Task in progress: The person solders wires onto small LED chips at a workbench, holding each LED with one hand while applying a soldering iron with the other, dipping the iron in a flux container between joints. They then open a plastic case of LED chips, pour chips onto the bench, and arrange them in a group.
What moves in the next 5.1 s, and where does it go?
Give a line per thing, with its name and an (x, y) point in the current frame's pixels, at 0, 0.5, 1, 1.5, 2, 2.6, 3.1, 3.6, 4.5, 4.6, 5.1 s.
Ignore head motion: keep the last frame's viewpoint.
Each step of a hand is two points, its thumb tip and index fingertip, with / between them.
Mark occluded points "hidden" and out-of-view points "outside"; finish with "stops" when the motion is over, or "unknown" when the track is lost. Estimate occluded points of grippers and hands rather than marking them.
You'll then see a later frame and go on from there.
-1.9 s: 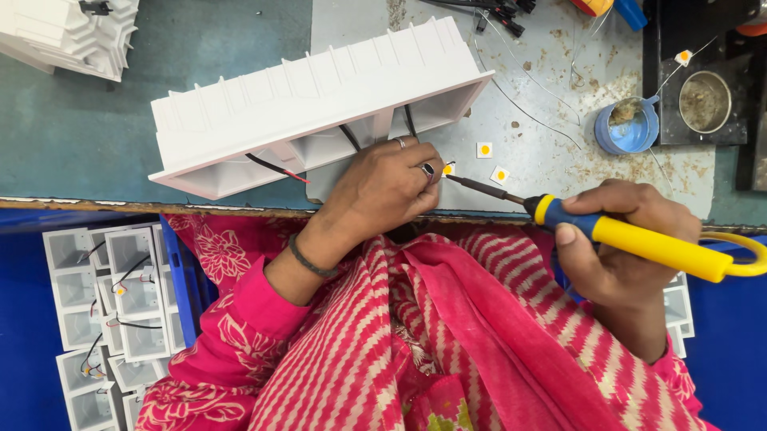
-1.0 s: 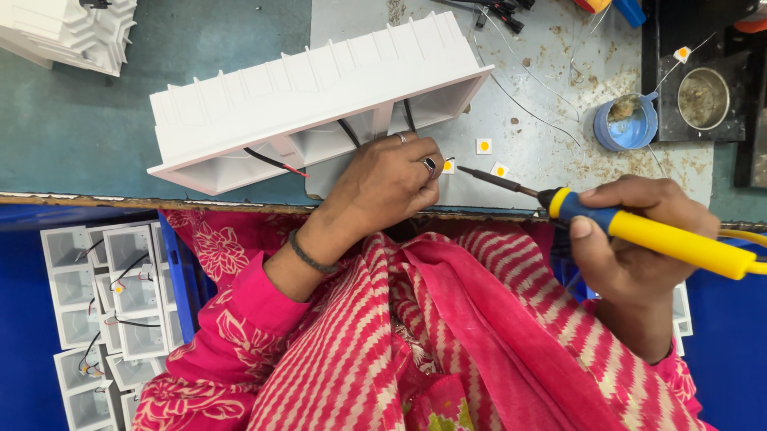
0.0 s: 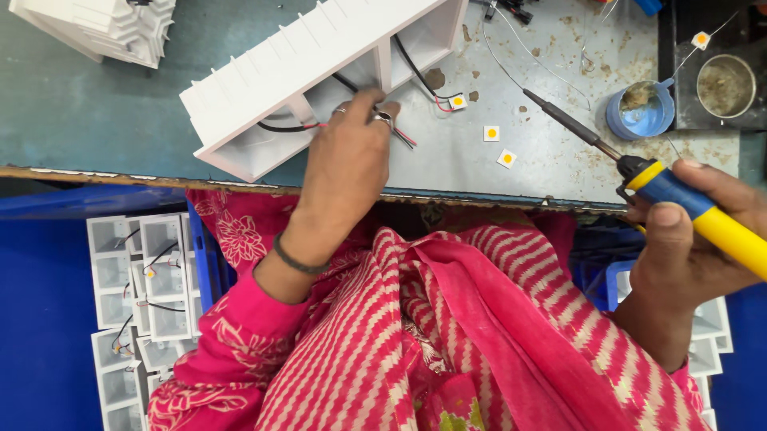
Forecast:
yellow and blue soldering iron: (675, 195) (673, 174) (586, 119) (587, 122) (684, 131) outside (757, 111) (652, 86) (629, 105) stops
white three-cell light housing: (330, 74) (346, 79) (376, 79) (381, 65) (380, 61) (383, 25) stops
small blue flux cup: (640, 110) (640, 110) (640, 110) (640, 110) (640, 110) (657, 115) (587, 136) (523, 121) (514, 125) stops
white and yellow LED chip: (491, 133) (491, 133) (504, 148) (508, 152) (515, 149) stops
black cable with red and black leads: (354, 87) (383, 95) (418, 98) (413, 77) (413, 83) (420, 71) (419, 56) (418, 40) (415, 40) stops
left hand: (377, 129)/(392, 103) (435, 133)/(437, 125) (468, 145)/(472, 138) (485, 94)/(476, 89) (470, 131)/(469, 124) (468, 126)/(464, 121) (470, 123)/(457, 121) (474, 115)/(461, 109) (469, 112)/(456, 109) (468, 110)/(455, 109) (464, 108)/(451, 106)
right hand: (667, 208)/(687, 189) (649, 198)/(670, 171) (528, 159)/(565, 127) (515, 162)/(563, 130) (567, 162)/(649, 135) (637, 136)/outside (561, 149)/(719, 106) (496, 133)/(609, 92) (487, 128)/(580, 112) (488, 132)/(580, 116) (488, 135)/(580, 116)

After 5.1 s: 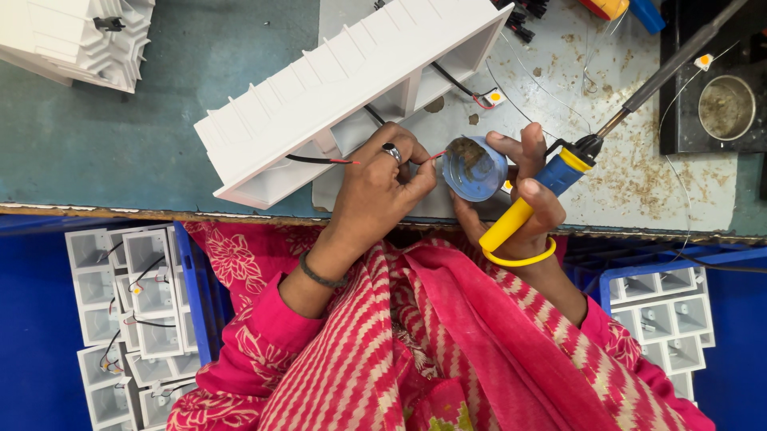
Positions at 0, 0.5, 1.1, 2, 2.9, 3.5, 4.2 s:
yellow and blue soldering iron: (557, 174) (557, 172) (558, 173) (557, 182) (730, 198) (565, 192) (558, 188)
white three-cell light housing: (352, 98) (352, 98) (352, 98) (352, 98) (352, 98) (372, 141) (370, 138)
small blue flux cup: (472, 168) (472, 167) (471, 168) (479, 168) (622, 170) stops
black cable with red and black leads: (376, 116) (376, 115) (375, 114) (379, 117) (379, 129) (398, 156) (401, 164)
right hand: (450, 181)/(518, 186) (449, 183)/(518, 185) (450, 189)/(521, 186) (456, 178)/(519, 190) (585, 190)/(710, 184) (481, 215)/(536, 202) (479, 211)/(527, 194)

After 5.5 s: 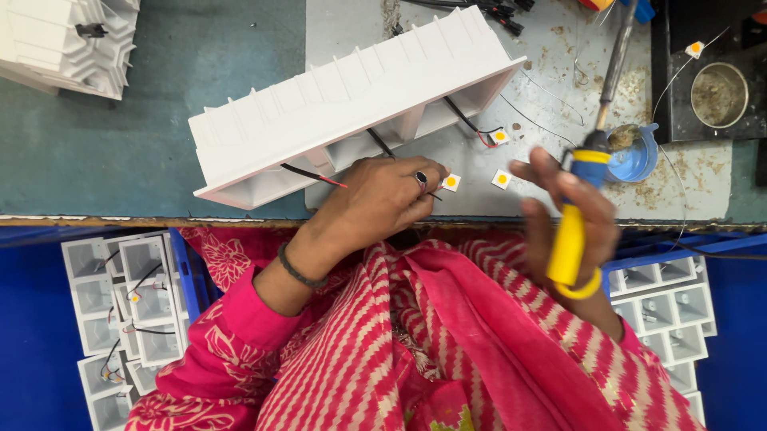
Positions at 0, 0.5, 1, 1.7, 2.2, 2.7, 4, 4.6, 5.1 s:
yellow and blue soldering iron: (586, 176) (748, 221) (753, 201) (590, 236) (572, 227) (569, 226) (661, 240) (521, 169) (526, 159)
left hand: (428, 198)/(435, 182) (423, 199)/(431, 180) (416, 198)/(424, 177) (423, 195)/(429, 177) (422, 193)/(429, 176) (422, 193)/(419, 184) (425, 190)/(425, 184) (437, 201)/(434, 190) (441, 196)/(449, 185)
right hand: (528, 200)/(564, 179) outside/(746, 219) outside/(759, 194) (568, 226)/(580, 214) (555, 217)/(567, 203) (546, 216)/(563, 205) (636, 233)/(659, 209) (488, 199)/(502, 187) (463, 197)/(500, 178)

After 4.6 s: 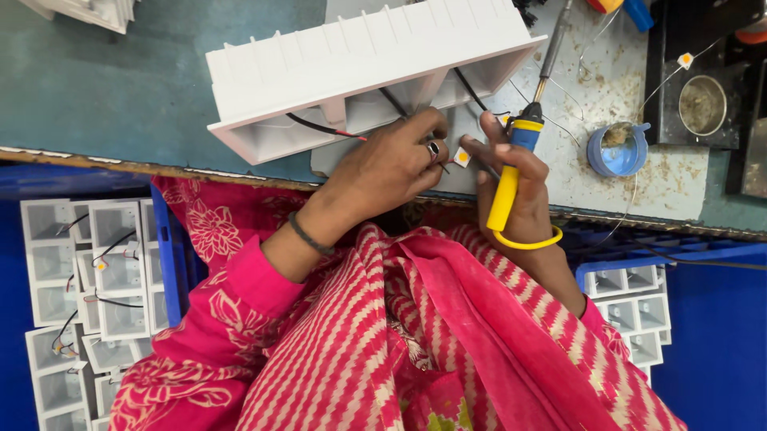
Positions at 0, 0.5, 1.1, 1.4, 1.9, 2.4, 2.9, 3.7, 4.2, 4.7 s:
yellow and blue soldering iron: (523, 141) (529, 130) (524, 120) (521, 117) (522, 117) (525, 117) (627, 175) (684, 214) (675, 221) (677, 215)
white and yellow LED chip: (463, 157) (456, 160) (453, 151) (452, 145) (454, 142) (456, 140) stops
left hand: (439, 169)/(437, 157) (443, 164)/(452, 153) (439, 169)/(439, 158) (435, 161)/(429, 153) (437, 162)/(437, 154) (435, 158)/(433, 149) (431, 149)/(430, 144) stops
right hand: (487, 172)/(505, 156) (463, 169)/(504, 145) (463, 154)/(499, 132) (461, 151)/(498, 126) (460, 150)/(500, 125) (458, 149)/(503, 123) (616, 197)/(641, 162) (676, 215)/(689, 214) (658, 223)/(671, 219) (658, 217)/(672, 210)

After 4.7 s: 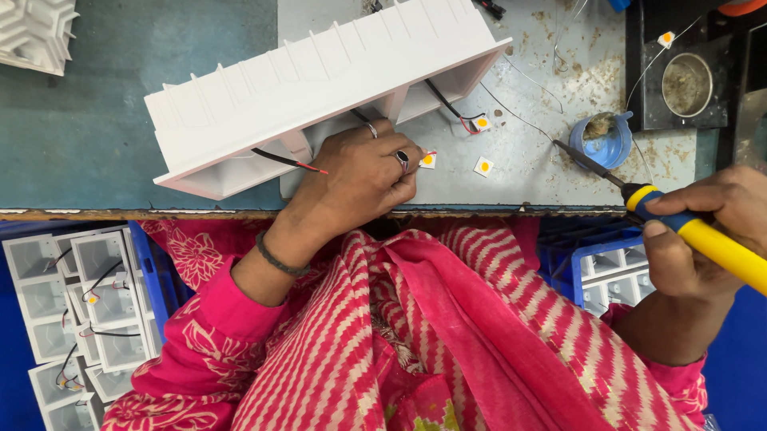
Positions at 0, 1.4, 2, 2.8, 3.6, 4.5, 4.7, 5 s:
yellow and blue soldering iron: (669, 215) (616, 242) (540, 225) (537, 225) (613, 223) (621, 211) (611, 211) (612, 200)
white three-cell light housing: (324, 93) (324, 93) (324, 93) (324, 93) (324, 93) (365, 103) (389, 75) (386, 51)
white and yellow LED chip: (428, 159) (428, 160) (431, 157) (433, 155) (434, 159) (461, 169) stops
black cable with red and black leads: (362, 116) (362, 117) (366, 115) (367, 114) (368, 116) (405, 112) stops
black cable with red and black leads: (286, 160) (286, 160) (286, 160) (286, 160) (286, 160) (327, 167) (342, 135) (331, 119)
left hand: (410, 172)/(409, 166) (411, 173)/(409, 168) (413, 172)/(415, 162) (412, 173)/(398, 177) (415, 177)/(408, 173) (330, 176)/(331, 166) (341, 147)/(346, 133) (346, 135)/(347, 120)
right hand: (649, 219)/(663, 210) (601, 238)/(617, 231) (526, 227)/(533, 213) (524, 232)/(529, 213) (598, 223)/(608, 199) (584, 224)/(620, 191) (582, 227)/(611, 193) (586, 210)/(605, 190)

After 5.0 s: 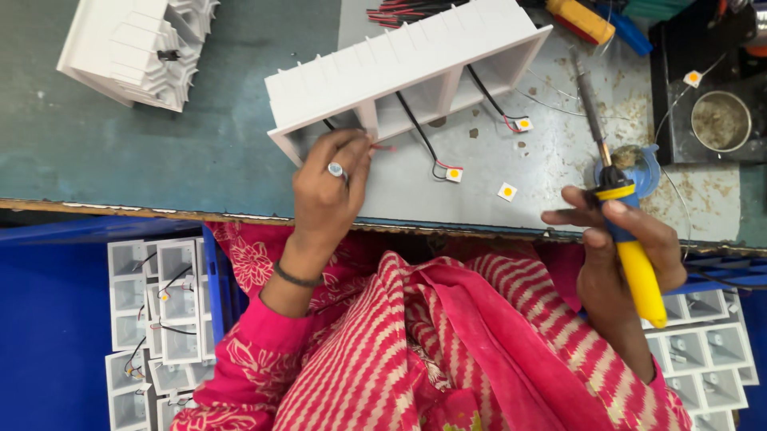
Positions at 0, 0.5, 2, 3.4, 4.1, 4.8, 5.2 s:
yellow and blue soldering iron: (621, 218) (439, 100) (494, 151) (498, 159) (497, 158) (494, 161) (483, 168)
white three-cell light housing: (405, 81) (389, 87) (369, 93) stops
black cable with red and black leads: (354, 138) (313, 160) (371, 171) stops
left hand: (366, 151)/(366, 138) (334, 185)/(334, 177) (428, 186)/(431, 179) (429, 183)/(426, 181) (431, 184)/(427, 183) (429, 190)/(427, 187) (428, 190)/(425, 187)
right hand: (594, 228)/(613, 207) (419, 143)/(425, 97) (458, 186)/(483, 147) (456, 186)/(480, 159) (456, 183)/(478, 155) (457, 190)/(474, 163) (452, 183)/(463, 166)

